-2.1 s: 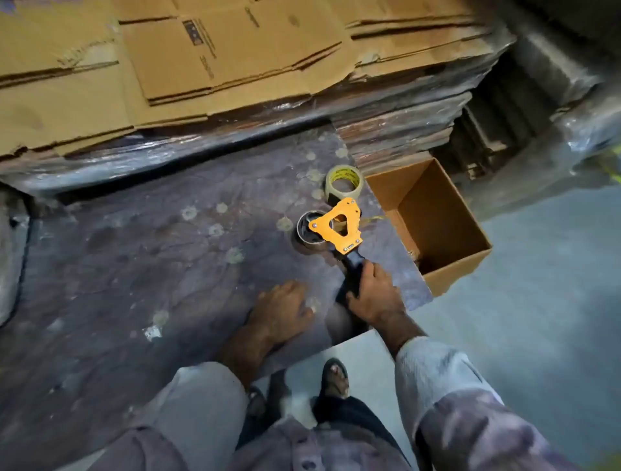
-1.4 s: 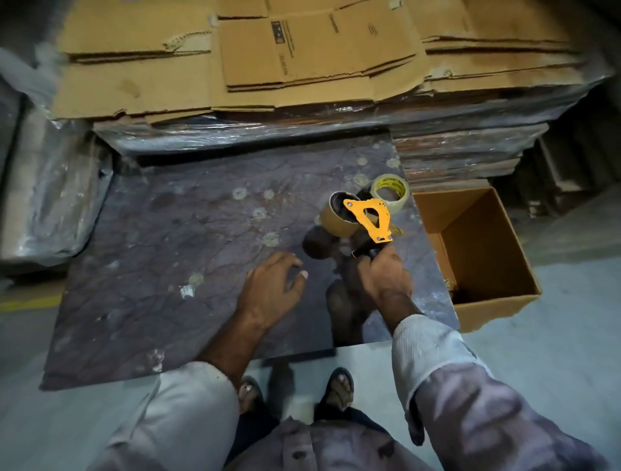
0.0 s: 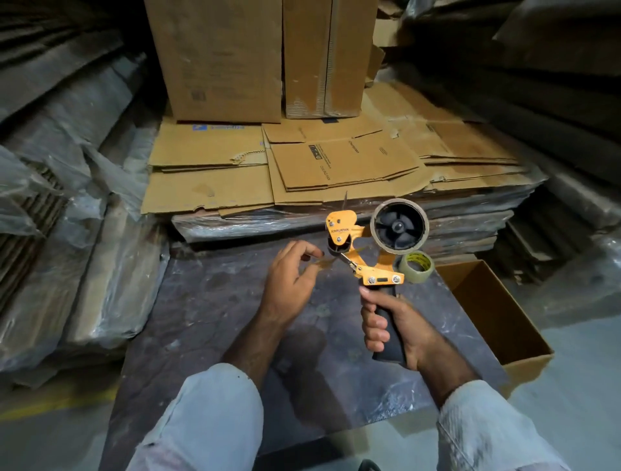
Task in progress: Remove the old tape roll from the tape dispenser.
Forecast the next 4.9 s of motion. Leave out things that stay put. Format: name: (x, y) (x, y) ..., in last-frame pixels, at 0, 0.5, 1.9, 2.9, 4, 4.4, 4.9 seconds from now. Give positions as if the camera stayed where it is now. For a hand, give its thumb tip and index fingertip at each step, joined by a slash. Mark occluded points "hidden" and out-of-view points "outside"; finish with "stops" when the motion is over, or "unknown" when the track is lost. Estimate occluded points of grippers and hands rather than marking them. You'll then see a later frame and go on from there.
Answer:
orange and black tape dispenser: (371, 267) (414, 246) (444, 254) (442, 245) (442, 239) (424, 247) (420, 258)
brown tape roll: (400, 226) (434, 210) (460, 218) (456, 211) (461, 202) (439, 201) (422, 215)
left hand: (315, 264)/(320, 258) (364, 249)/(357, 255) (374, 248)/(371, 241) (413, 244)/(406, 237) (397, 261)/(394, 261) (467, 206)/(418, 173) (431, 249)/(421, 183)
right hand: (356, 293)/(371, 308) (402, 277)/(420, 287) (434, 285)/(455, 293) (431, 276)/(453, 283) (431, 267)/(451, 274) (412, 278)/(433, 282) (412, 290)/(431, 293)

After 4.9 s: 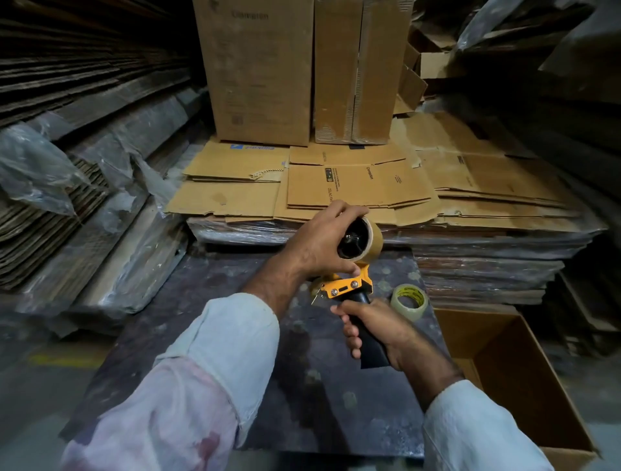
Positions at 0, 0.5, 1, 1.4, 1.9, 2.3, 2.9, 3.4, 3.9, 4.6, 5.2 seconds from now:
orange and black tape dispenser: (345, 282) (341, 281) (316, 276) (326, 271) (310, 263) (295, 261) (306, 260) (310, 262) (315, 271) (330, 271) (335, 275)
brown tape roll: (359, 239) (358, 238) (335, 235) (298, 227) (293, 220) (292, 219) (300, 218) (312, 220) (321, 232) (310, 238) (308, 253)
left hand: (362, 275)/(364, 208) (363, 263)/(344, 213) (342, 258)/(342, 210) (310, 243)/(301, 206) (289, 226)/(299, 204) (287, 213)/(299, 194) (301, 245)/(317, 184) (297, 216)/(317, 192) (307, 227)/(318, 210) (302, 250)/(324, 218) (305, 245)/(309, 224)
right hand: (332, 312)/(347, 319) (321, 308)/(337, 317) (303, 304)/(313, 311) (320, 287)/(332, 291) (297, 281)/(306, 290) (285, 286)/(291, 291) (297, 283)/(300, 287) (300, 285)/(304, 289) (304, 296)/(310, 300) (324, 292)/(329, 298) (329, 297)/(334, 306)

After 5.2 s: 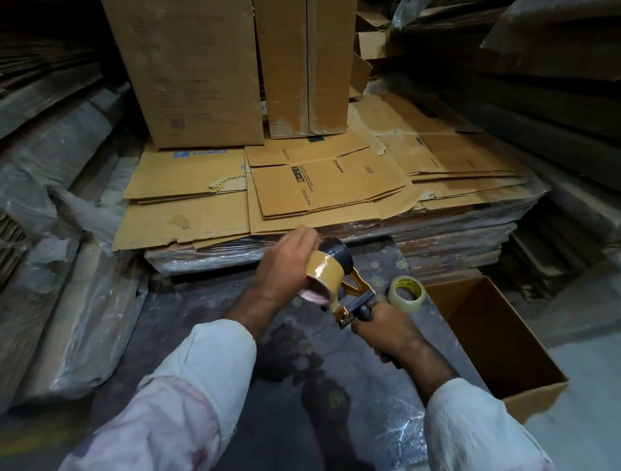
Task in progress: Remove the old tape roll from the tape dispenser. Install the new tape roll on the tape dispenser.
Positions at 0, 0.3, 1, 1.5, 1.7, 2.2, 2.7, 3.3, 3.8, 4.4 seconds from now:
orange and black tape dispenser: (353, 295) (384, 297) (424, 351) (428, 350) (440, 355) (445, 368) (434, 369) (432, 361) (376, 300) (356, 297)
brown tape roll: (321, 279) (327, 277) (336, 293) (337, 282) (339, 287) stops
clear tape roll with yellow core: (407, 293) (407, 293) (407, 293) (407, 293) (408, 292) (384, 306) (380, 314) (379, 279) (385, 249) (365, 251)
left hand: (315, 270)/(316, 247) (317, 266)/(308, 265) (333, 288)/(334, 295) (368, 287)/(362, 280) (412, 305)/(403, 283) (383, 323)/(378, 307) (366, 331)/(372, 310) (390, 296)/(376, 289) (391, 277)/(374, 257) (375, 280)/(352, 217)
right hand: (353, 322)/(360, 330) (382, 329)/(385, 332) (417, 378)/(427, 386) (422, 376)/(434, 382) (436, 383)/(450, 389) (444, 397)/(456, 402) (434, 400)/(446, 404) (434, 392)/(445, 396) (361, 331)/(375, 336) (332, 325)/(344, 329)

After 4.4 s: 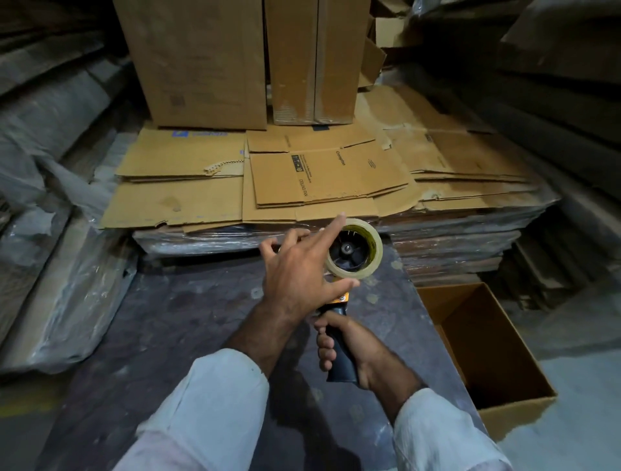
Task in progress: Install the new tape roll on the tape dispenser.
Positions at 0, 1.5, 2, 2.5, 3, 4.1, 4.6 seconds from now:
orange and black tape dispenser: (339, 297) (352, 280) (347, 288) (354, 291) (352, 292) (343, 280) (349, 282)
clear tape roll with yellow core: (353, 250) (320, 239) (327, 244) (332, 250) (338, 252) (348, 232) (362, 237)
left hand: (359, 281)/(340, 213) (327, 270)/(298, 211) (335, 267)/(305, 217) (319, 227)/(323, 255) (323, 228)/(324, 255) (338, 263)/(334, 265) (335, 264)/(332, 268)
right hand: (311, 324)/(322, 330) (341, 303)/(350, 312) (336, 314)/(344, 321) (341, 317)/(351, 326) (340, 321)/(349, 329) (317, 318)/(329, 317) (321, 328)/(336, 321)

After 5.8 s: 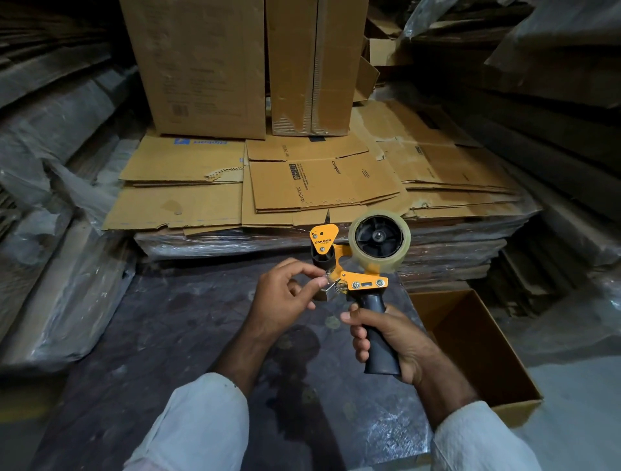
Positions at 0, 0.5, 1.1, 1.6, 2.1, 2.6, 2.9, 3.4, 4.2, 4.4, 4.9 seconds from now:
orange and black tape dispenser: (357, 274) (358, 273) (362, 274) (363, 268) (362, 267) (386, 275) (400, 308) (412, 317) (390, 324) (389, 324) (376, 325)
clear tape roll with yellow core: (379, 239) (381, 237) (384, 237) (386, 232) (382, 230) (404, 249) (417, 282) (431, 292) (404, 296) (404, 297) (390, 297)
left hand: (323, 279)/(323, 274) (325, 283)/(330, 271) (332, 280)/(338, 275) (319, 272)/(329, 271) (318, 260)/(320, 261) (324, 267)/(326, 268) (359, 262)/(356, 266) (393, 280)/(388, 285) (372, 256)/(371, 256) (367, 257)/(367, 258) (364, 261)/(362, 263)
right hand: (338, 321)/(352, 312) (340, 319)/(354, 311) (344, 319)/(356, 309) (344, 313)/(358, 306) (345, 307)/(355, 301) (370, 310)/(380, 306) (394, 336)/(395, 350) (399, 346)/(405, 356) (379, 358)/(390, 366) (374, 355)/(385, 363) (365, 361)/(375, 367)

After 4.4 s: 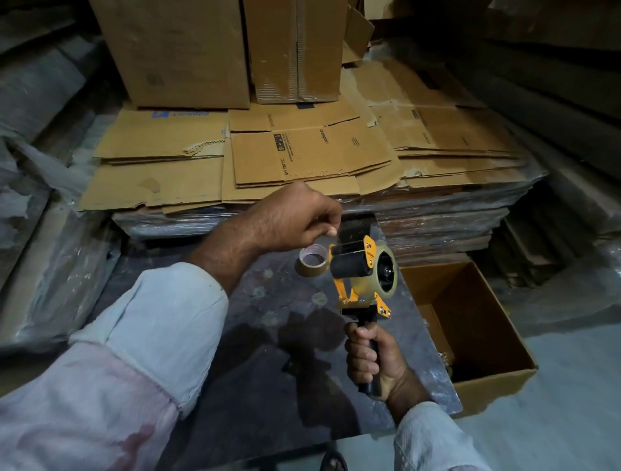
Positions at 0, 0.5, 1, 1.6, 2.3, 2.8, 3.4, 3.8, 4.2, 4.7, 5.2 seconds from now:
orange and black tape dispenser: (364, 300) (349, 302) (355, 295) (359, 293) (333, 293) (337, 300) (342, 294) (342, 288) (343, 293) (348, 288) (366, 280)
clear tape roll with yellow core: (380, 272) (365, 273) (372, 266) (379, 266) (347, 260) (353, 268) (357, 265) (358, 257) (360, 262) (361, 250) (327, 271)
left hand: (335, 230)/(335, 231) (330, 235)/(328, 237) (320, 228)/(319, 231) (316, 248)/(315, 251) (308, 226)/(310, 222) (306, 234)/(310, 232) (323, 321)/(318, 227) (325, 298)/(316, 224) (321, 275)/(317, 237) (282, 224)/(288, 221) (281, 263)/(292, 258)
right hand: (347, 332)/(358, 340) (336, 339)/(347, 345) (340, 330)/(353, 335) (342, 323)/(355, 331) (318, 334)/(335, 339) (325, 340)/(340, 347) (327, 334)/(342, 340) (328, 323)/(341, 331) (329, 330)/(342, 337) (341, 323)/(342, 329) (363, 316)/(381, 298)

